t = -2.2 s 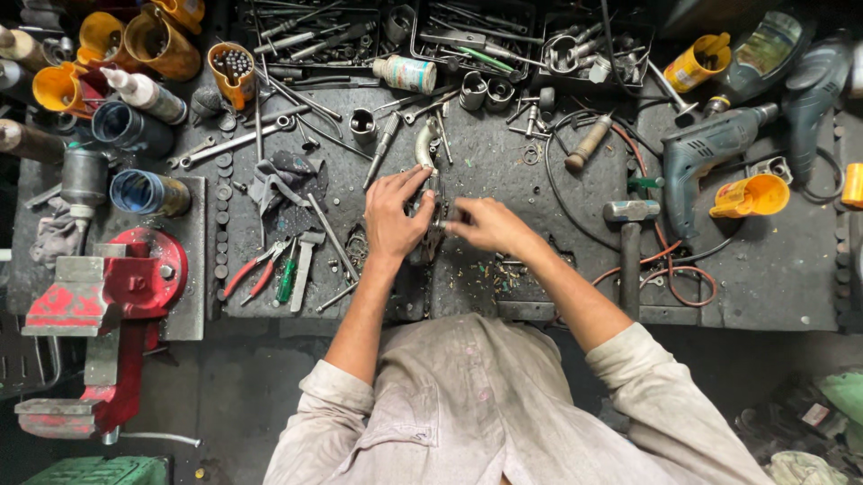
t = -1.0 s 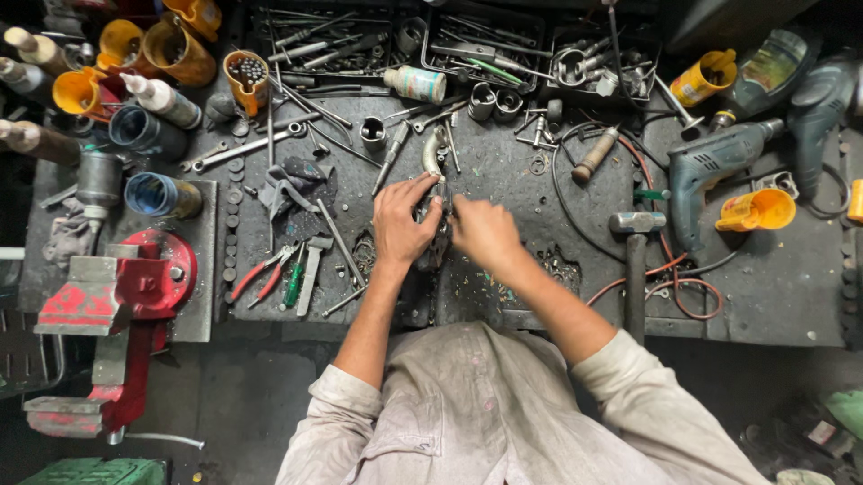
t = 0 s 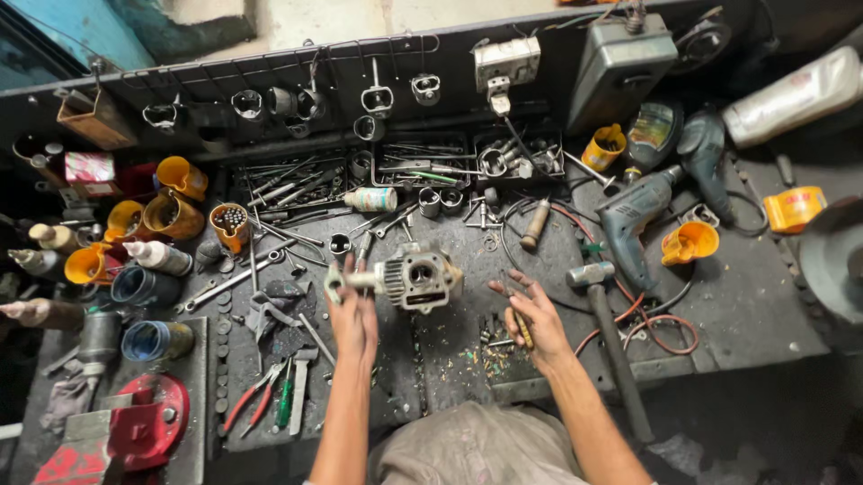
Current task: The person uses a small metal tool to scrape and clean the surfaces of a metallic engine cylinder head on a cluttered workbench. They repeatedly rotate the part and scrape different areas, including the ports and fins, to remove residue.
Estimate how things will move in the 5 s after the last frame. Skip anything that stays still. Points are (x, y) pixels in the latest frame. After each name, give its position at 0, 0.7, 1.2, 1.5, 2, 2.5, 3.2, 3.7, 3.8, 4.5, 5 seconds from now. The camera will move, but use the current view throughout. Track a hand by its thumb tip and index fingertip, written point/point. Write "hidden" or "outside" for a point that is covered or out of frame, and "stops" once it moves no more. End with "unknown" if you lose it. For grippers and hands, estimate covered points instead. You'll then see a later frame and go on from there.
metal engine cylinder head with intake pipe: (418, 279) (400, 270) (394, 289) (394, 282) (394, 274) stops
small metal scraper tool: (522, 326) (476, 328) (432, 309) (427, 291) (425, 287) (422, 289) (421, 283) (421, 285) (419, 288) (420, 291) (427, 285)
left hand: (353, 281)/(336, 260) (391, 300)/(391, 290) (410, 321)/(375, 283) (405, 315)/(373, 278) (405, 307)/(375, 269) stops
right hand: (515, 299)/(509, 275) (456, 293)/(453, 277) (436, 321)/(434, 302) (430, 299)/(429, 290) (426, 290)/(431, 284) (421, 293)/(429, 285) (419, 289)/(425, 280) (419, 293)/(427, 283) (422, 290)/(428, 281) (424, 298)/(422, 286) (430, 287)/(436, 281)

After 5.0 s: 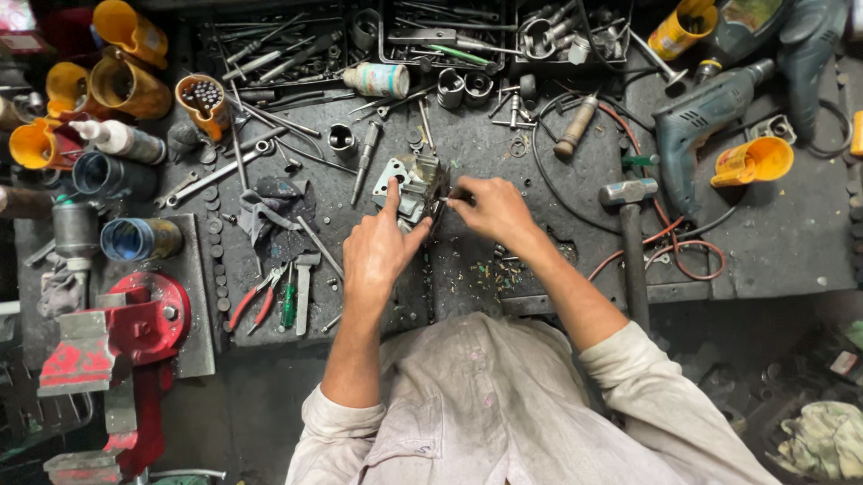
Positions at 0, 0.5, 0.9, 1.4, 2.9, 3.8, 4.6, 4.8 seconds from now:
metal engine cylinder head with intake pipe: (414, 186) (416, 190) (416, 189) (416, 189) (418, 193) (438, 220) (439, 212) (442, 211)
small metal scraper tool: (448, 201) (444, 203) (443, 201) (442, 203) (452, 203) (499, 204) (458, 230) (461, 225)
left hand: (430, 224)/(390, 177) (432, 226)/(390, 179) (431, 225)/(389, 178) (431, 225)/(388, 179) (433, 229)/(388, 182) (427, 232)/(392, 207) (474, 252)/(476, 247) (478, 250)/(488, 245)
right hand: (451, 203)/(458, 196) (444, 209)/(450, 200) (449, 204)/(451, 195) (444, 209)/(449, 201) (448, 211)/(453, 203) (504, 218)/(500, 195) (459, 240)/(462, 226) (462, 233)/(465, 218)

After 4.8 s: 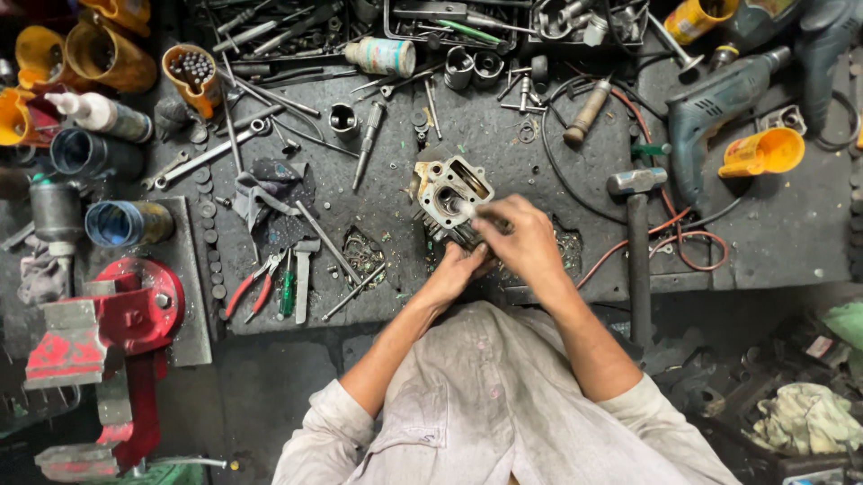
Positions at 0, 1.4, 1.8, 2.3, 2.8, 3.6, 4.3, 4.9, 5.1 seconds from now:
metal engine cylinder head with intake pipe: (452, 199) (447, 235) (452, 237) (448, 234) (447, 233) (474, 263) (463, 267) (440, 205) (438, 202)
small metal scraper tool: (475, 216) (490, 235) (502, 221) (497, 231) (482, 212) (519, 234) (513, 230) (477, 222) (459, 222)
left hand: (489, 240)/(498, 235) (401, 228)/(342, 208) (403, 217)/(348, 192) (425, 216)/(394, 188) (418, 222)/(405, 189) (449, 304)/(423, 225) (458, 317)/(418, 240) (451, 247)/(377, 211) (448, 243)/(373, 204)
right hand: (477, 223)/(479, 208) (484, 250)/(483, 234) (503, 232)/(503, 216) (492, 242)/(491, 227) (484, 220)/(487, 206) (513, 244)/(512, 226) (520, 241)/(514, 230) (481, 240)/(485, 218) (460, 235)/(459, 217)

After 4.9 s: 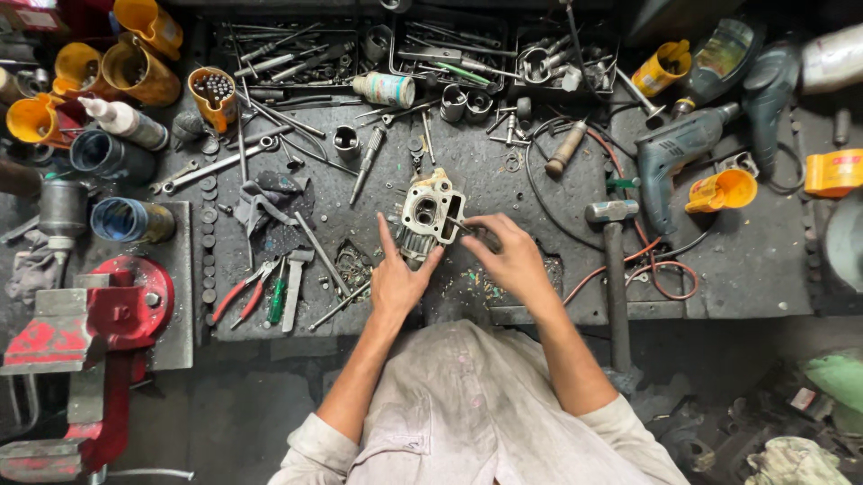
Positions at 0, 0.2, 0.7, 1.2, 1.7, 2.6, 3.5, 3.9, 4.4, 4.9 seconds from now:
small metal scraper tool: (462, 226) (446, 224) (423, 203) (426, 204) (430, 202) (427, 213) (427, 205) (431, 205) (433, 206) (438, 200)
left hand: (439, 253)/(372, 217) (436, 249)/(369, 209) (433, 250)/(367, 212) (433, 248)/(366, 211) (435, 247)/(369, 212) (433, 245)/(368, 210) (434, 245)/(368, 211) (433, 245)/(367, 211) (421, 251)/(375, 192) (420, 252)/(382, 188)
right hand: (466, 243)/(470, 223) (447, 236)/(446, 219) (426, 218)/(430, 203) (425, 218)/(429, 205) (427, 213)/(431, 203) (423, 229)/(421, 213) (430, 216)/(432, 205) (432, 220)/(429, 205) (430, 224)/(430, 209) (433, 214)/(435, 202)

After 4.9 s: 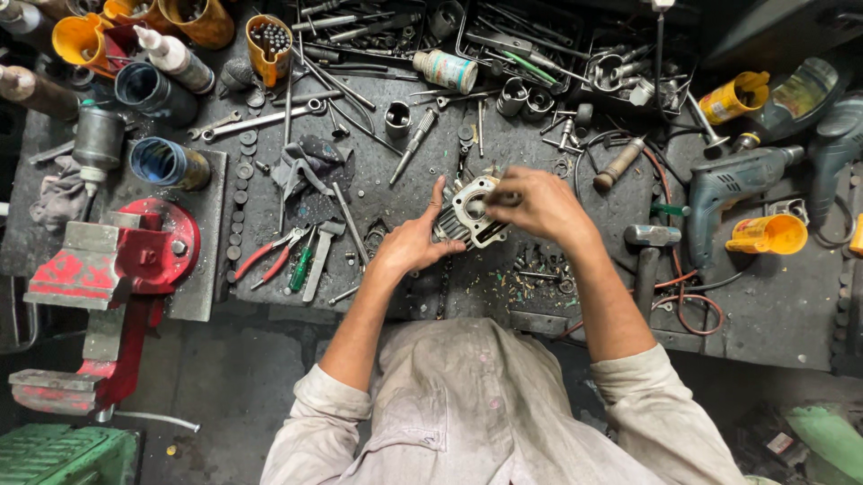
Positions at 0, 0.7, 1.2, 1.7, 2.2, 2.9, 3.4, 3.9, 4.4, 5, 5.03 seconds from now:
metal engine cylinder head with intake pipe: (475, 212) (487, 202) (492, 203) (515, 230) (525, 232) (507, 224) stops
small metal scraper tool: (496, 199) (529, 200) (527, 209) (557, 219) (596, 237) (522, 230) (514, 223) (514, 223) (519, 227) stops
left hand: (464, 248)/(436, 176) (488, 248)/(434, 207) (492, 246)/(437, 206) (512, 321)/(480, 259) (548, 202)/(547, 188) (459, 223)/(445, 213) (467, 188)/(478, 176) (467, 207)/(474, 197) (469, 211)/(476, 207) stops
right hand: (489, 213)/(492, 200) (522, 209)/(528, 197) (525, 222)/(527, 207) (565, 232)/(570, 213) (595, 246)/(597, 242) (527, 241)/(534, 231) (517, 235)/(522, 227) (518, 236)/(524, 227) (522, 241)/(527, 229) stops

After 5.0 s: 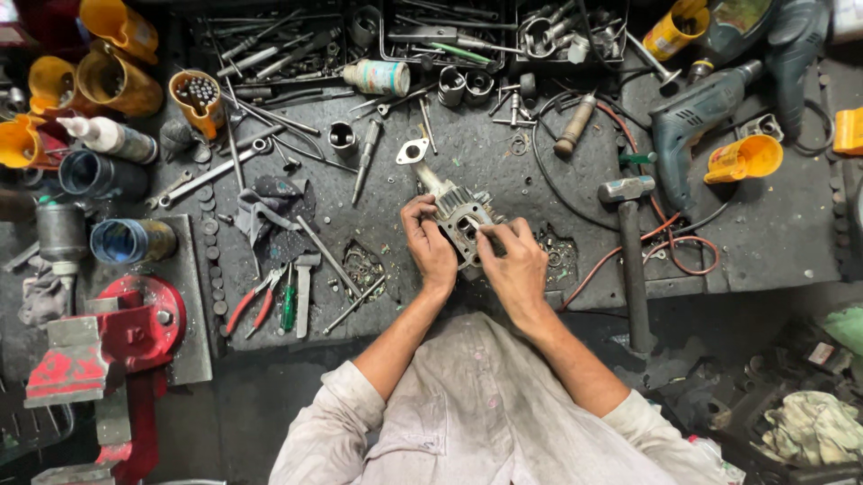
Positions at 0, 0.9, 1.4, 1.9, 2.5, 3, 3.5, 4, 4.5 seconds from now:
metal engine cylinder head with intake pipe: (462, 221) (463, 222) (467, 222) (469, 224) (464, 223) (471, 246) (478, 247) stops
small metal scraper tool: (475, 225) (470, 227) (477, 230) (484, 229) (482, 229) (488, 241) stops
left hand: (427, 215)/(433, 211) (428, 216)/(434, 210) (427, 215)/(434, 208) (430, 215)/(437, 210) (427, 215)/(432, 208) (434, 289)/(429, 287) (477, 290)/(453, 213) stops
right hand: (478, 238)/(483, 229) (478, 237)/(481, 228) (482, 239)/(488, 231) (491, 237)/(492, 226) (486, 234)/(491, 224) (497, 255)/(502, 241) (501, 252)/(505, 239) stops

